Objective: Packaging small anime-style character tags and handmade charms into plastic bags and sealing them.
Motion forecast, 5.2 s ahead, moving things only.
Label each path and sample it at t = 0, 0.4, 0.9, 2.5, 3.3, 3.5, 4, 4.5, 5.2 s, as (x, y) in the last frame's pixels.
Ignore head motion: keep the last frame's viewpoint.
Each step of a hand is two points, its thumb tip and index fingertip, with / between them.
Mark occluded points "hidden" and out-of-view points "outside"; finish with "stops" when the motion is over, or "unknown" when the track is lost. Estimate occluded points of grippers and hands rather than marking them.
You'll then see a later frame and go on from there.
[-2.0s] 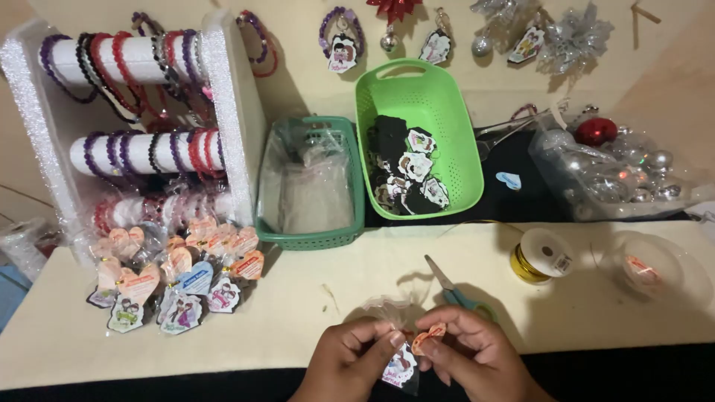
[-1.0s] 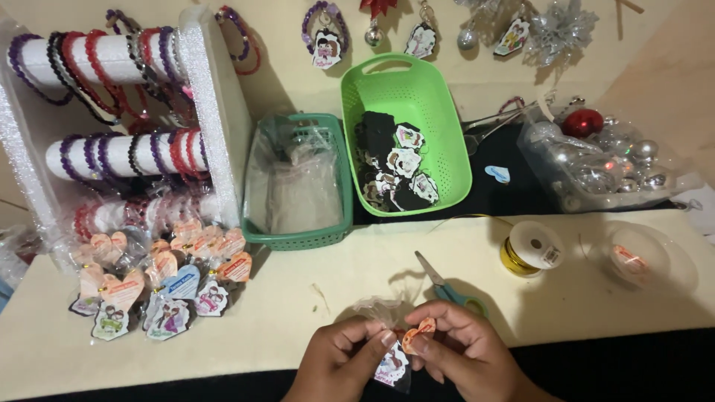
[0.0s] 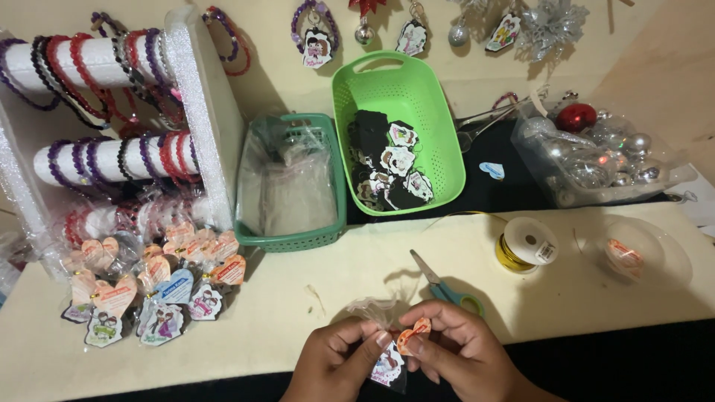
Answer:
bagged character charm with orange heart tag: (389, 356) (389, 356) (391, 361) (411, 351) (404, 349) (404, 352) (405, 346) (409, 348) (409, 355)
right hand: (415, 344)/(403, 324) (416, 343)/(403, 323) (420, 350)/(408, 329) (412, 343)/(413, 335) (418, 346)/(411, 330) (418, 345)/(411, 332) (415, 344)/(409, 327) stops

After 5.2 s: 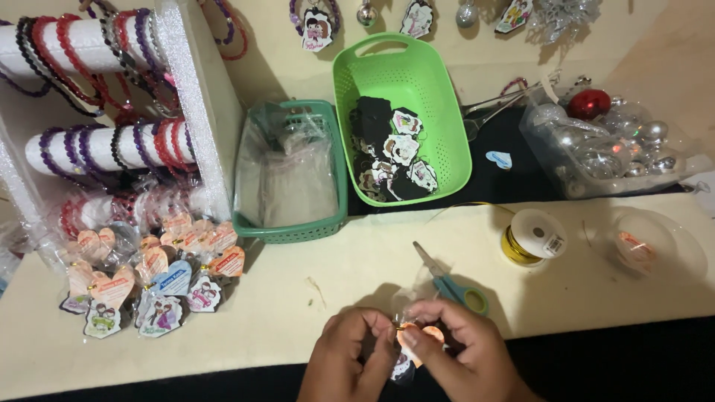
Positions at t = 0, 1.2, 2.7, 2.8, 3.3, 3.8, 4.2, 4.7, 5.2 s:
bagged character charm with orange heart tag: (407, 352) (400, 350) (403, 363) (403, 367) (402, 367) (399, 363) (399, 363) (405, 356) (404, 356)
left hand: (392, 334)/(388, 332) (394, 344)/(397, 330) (392, 356)/(397, 348) (394, 360)/(398, 350) (395, 356)/(397, 346) (392, 350)/(392, 352) (393, 352)/(398, 350) (399, 359)/(402, 345) (392, 346)/(393, 344)
right hand: (416, 335)/(410, 320) (418, 345)/(409, 326) (423, 354)/(417, 346) (423, 356)/(419, 350) (421, 355)/(419, 351) (422, 351)/(414, 340) (421, 352)/(418, 342) (420, 344)/(417, 332) (425, 341)/(418, 325)

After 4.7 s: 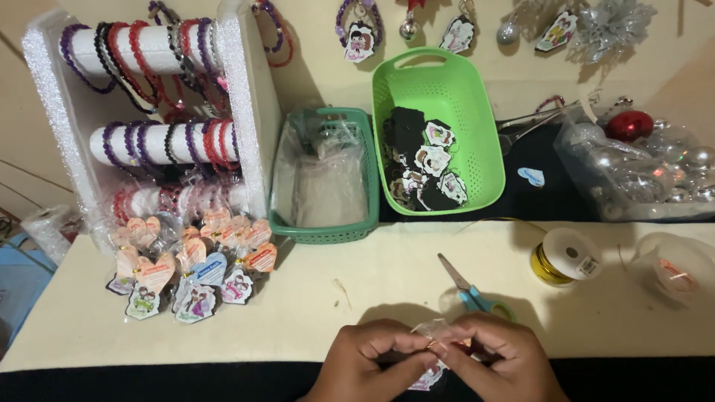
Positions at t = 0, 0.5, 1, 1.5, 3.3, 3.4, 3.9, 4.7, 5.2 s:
bagged character charm with orange heart tag: (432, 362) (431, 361) (435, 359) (429, 366) (438, 361) (434, 356) (434, 360) (435, 361) (452, 382)
left hand: (427, 363)/(431, 350) (420, 350)/(421, 348) (426, 349)/(426, 343) (419, 352)/(425, 349) (424, 363)/(431, 352) (421, 356)/(427, 347) (421, 356)/(425, 337) (430, 355)/(432, 344) (449, 371)/(444, 365)
right hand: (447, 352)/(444, 339) (452, 349)/(446, 332) (453, 343)/(449, 323) (444, 354)/(443, 346) (469, 353)/(465, 339) (465, 353)/(463, 332) (450, 363)/(447, 350) (449, 354)/(452, 322) (462, 333)/(465, 342)

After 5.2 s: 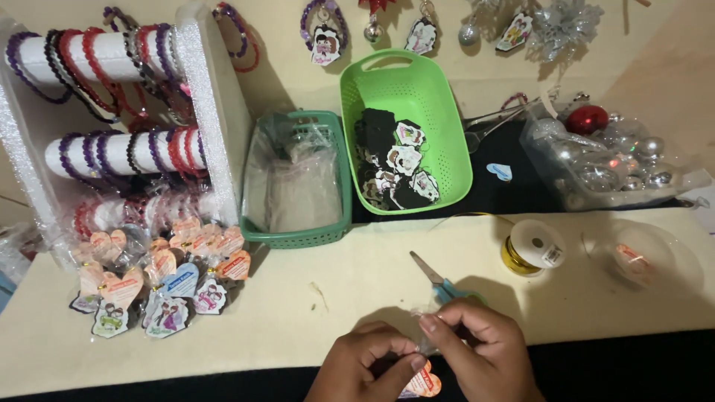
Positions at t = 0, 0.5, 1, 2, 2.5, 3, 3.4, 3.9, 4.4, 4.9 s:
bagged character charm with orange heart tag: (421, 372) (419, 369) (420, 366) (416, 359) (419, 372) (388, 350) (386, 355) (296, 334) (166, 348) (137, 368)
left hand: (418, 362)/(414, 356) (414, 359)/(415, 355) (414, 359)/(414, 355) (411, 350)/(410, 343) (418, 360)/(412, 356) (385, 336)/(386, 329) (387, 336)/(387, 328) (315, 296)/(320, 296) (189, 321)/(167, 324) (370, 358)/(349, 359)
right hand: (430, 324)/(433, 333) (432, 323)/(433, 327) (434, 322)/(435, 326) (431, 335)/(427, 318) (427, 332)/(427, 323) (415, 347)/(410, 323) (413, 348)/(408, 319) (419, 347)/(418, 311) (412, 349)/(411, 311) (412, 362)/(406, 318)

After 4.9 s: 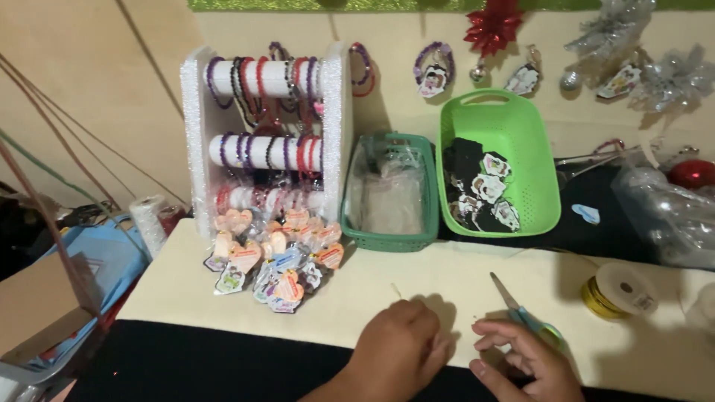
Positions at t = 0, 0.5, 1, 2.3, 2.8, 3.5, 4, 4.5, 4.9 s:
left hand: (445, 344)/(426, 340) (456, 354)/(435, 348) (457, 354)/(433, 347) unknown
right hand: (477, 366)/(476, 324) (478, 367)/(475, 335) (473, 369)/(471, 344) unknown

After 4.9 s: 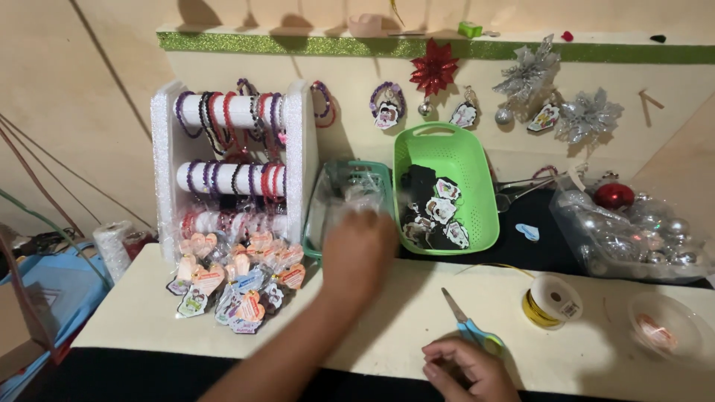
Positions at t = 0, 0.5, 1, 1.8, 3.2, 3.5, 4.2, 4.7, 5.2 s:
small empty clear plastic bag: (364, 203) (438, 352) (442, 351) (433, 353) (420, 348) (417, 345) (415, 341) stops
left hand: (385, 235)/(380, 236) (428, 378)/(421, 367) (445, 391)/(438, 362) (435, 393)/(422, 389) (415, 356)/(420, 345) (409, 358)/(413, 356) (408, 353)/(411, 353) (410, 356)/(410, 353) (407, 360)/(406, 353)
right hand: (430, 370)/(427, 356) (445, 351)/(435, 346) (447, 339)/(434, 340) (439, 335)/(424, 343) (433, 363)/(429, 353) (433, 365)/(431, 350) (436, 362)/(433, 355) stops

